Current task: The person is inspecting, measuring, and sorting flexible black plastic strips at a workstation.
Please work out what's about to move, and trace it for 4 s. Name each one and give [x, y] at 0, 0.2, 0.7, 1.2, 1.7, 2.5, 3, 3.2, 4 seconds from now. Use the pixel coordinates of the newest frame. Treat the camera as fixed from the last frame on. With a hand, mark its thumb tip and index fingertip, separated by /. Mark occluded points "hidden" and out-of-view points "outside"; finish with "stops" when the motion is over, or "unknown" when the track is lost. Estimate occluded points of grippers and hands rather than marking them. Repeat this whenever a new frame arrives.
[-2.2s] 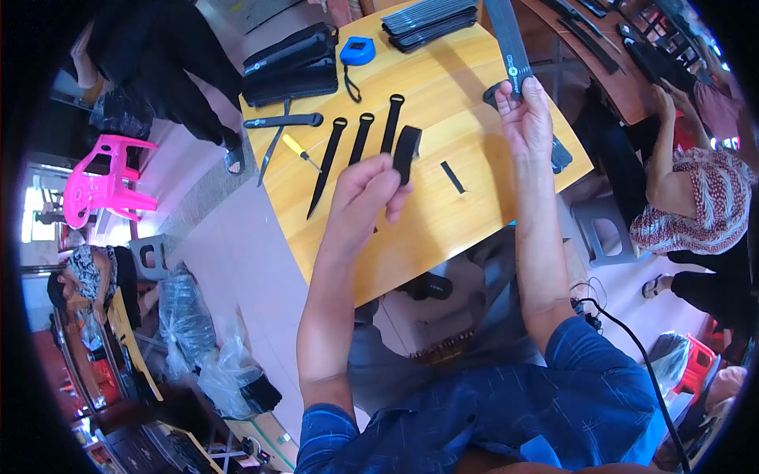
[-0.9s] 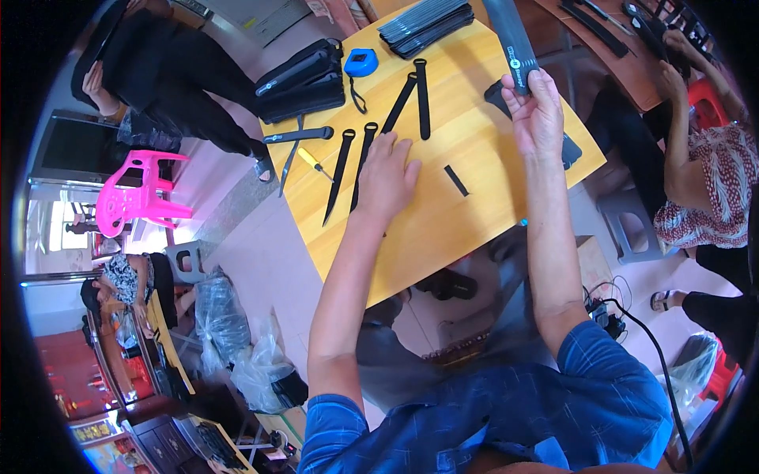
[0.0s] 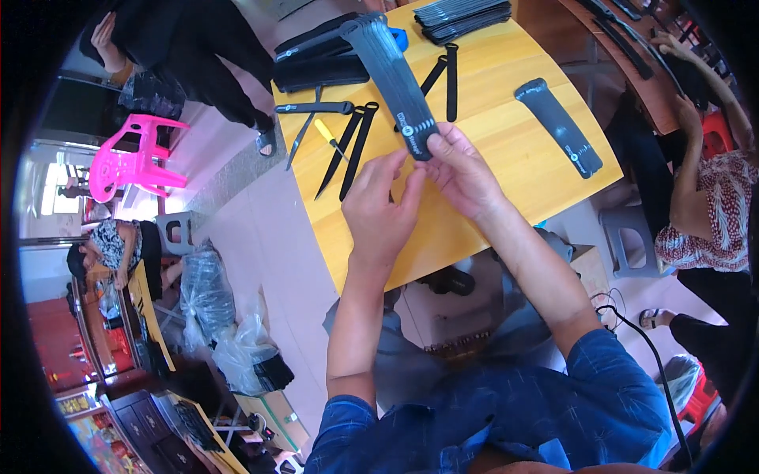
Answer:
stack of black strips with logo: [393, 85] [375, 97] [409, 92] [395, 105] [387, 114] [372, 122] [370, 120] [366, 131] [379, 176]
left hand: [415, 174]/[403, 154] [402, 174]/[392, 157] [395, 180]/[386, 166] [390, 185]/[388, 177] [390, 191]/[389, 186] [387, 195]/[385, 191] [391, 200]/[388, 196] [392, 205]/[385, 205] [357, 248]/[353, 254]
right hand: [437, 135]/[433, 129] [421, 153]/[415, 144] [406, 168]/[403, 158] [399, 181]/[401, 171] [399, 186]/[405, 180] [398, 191]/[403, 181] [400, 190]/[403, 180] [400, 198]/[402, 187] [454, 138]/[462, 167]

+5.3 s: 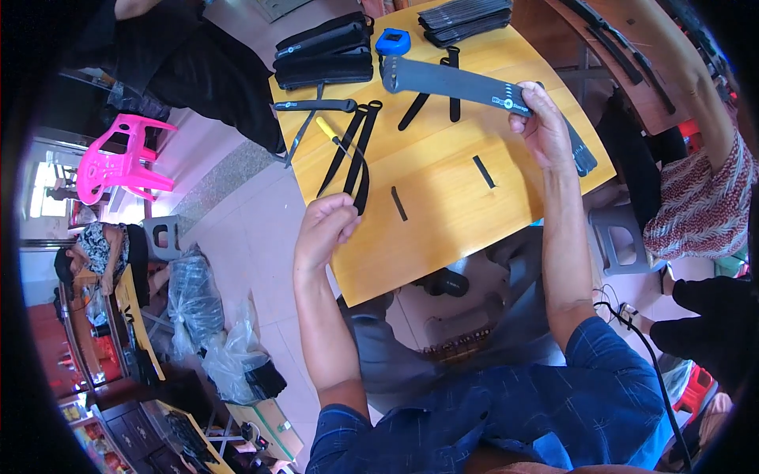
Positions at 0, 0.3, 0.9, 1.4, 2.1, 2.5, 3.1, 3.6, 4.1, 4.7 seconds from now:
stack of black strips with logo: [457, 85] [469, 69] [465, 54] [393, 104] [373, 116] [374, 115] [368, 119] [374, 176] [375, 190] [645, 153]
black strap with loop end: [363, 180] [372, 158] stops
left hand: [348, 208]/[349, 220] [350, 205]/[351, 216] [348, 202]/[345, 215] [404, 187]/[393, 180] [397, 192]/[390, 192] [392, 192]/[388, 196] [394, 196]/[390, 200] [394, 223]/[393, 229] [426, 236]/[410, 250] [234, 371]/[236, 380]
right hand: [530, 88]/[516, 87] [538, 88]/[524, 85] [524, 90]/[511, 87] [427, 154]/[422, 147] [403, 183]/[408, 172] [404, 186]/[408, 175] [403, 186]/[407, 175] [415, 200]/[421, 225] [424, 216]/[440, 242] [668, 222]/[652, 240]

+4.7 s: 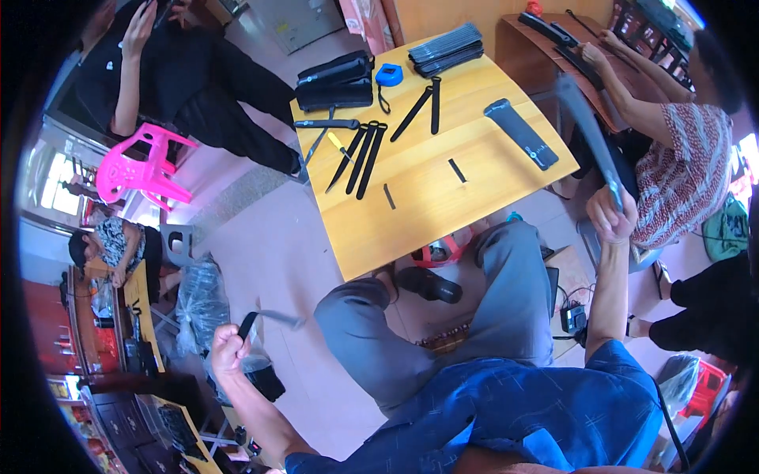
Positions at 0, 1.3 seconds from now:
stack of black strips with logo: [593, 136] [497, 80]
black strap with loop end: [259, 315] [469, 114]
left hand: [238, 336]/[238, 348] [433, 146]/[433, 151]
right hand: [625, 192]/[614, 212] [492, 116]/[485, 121]

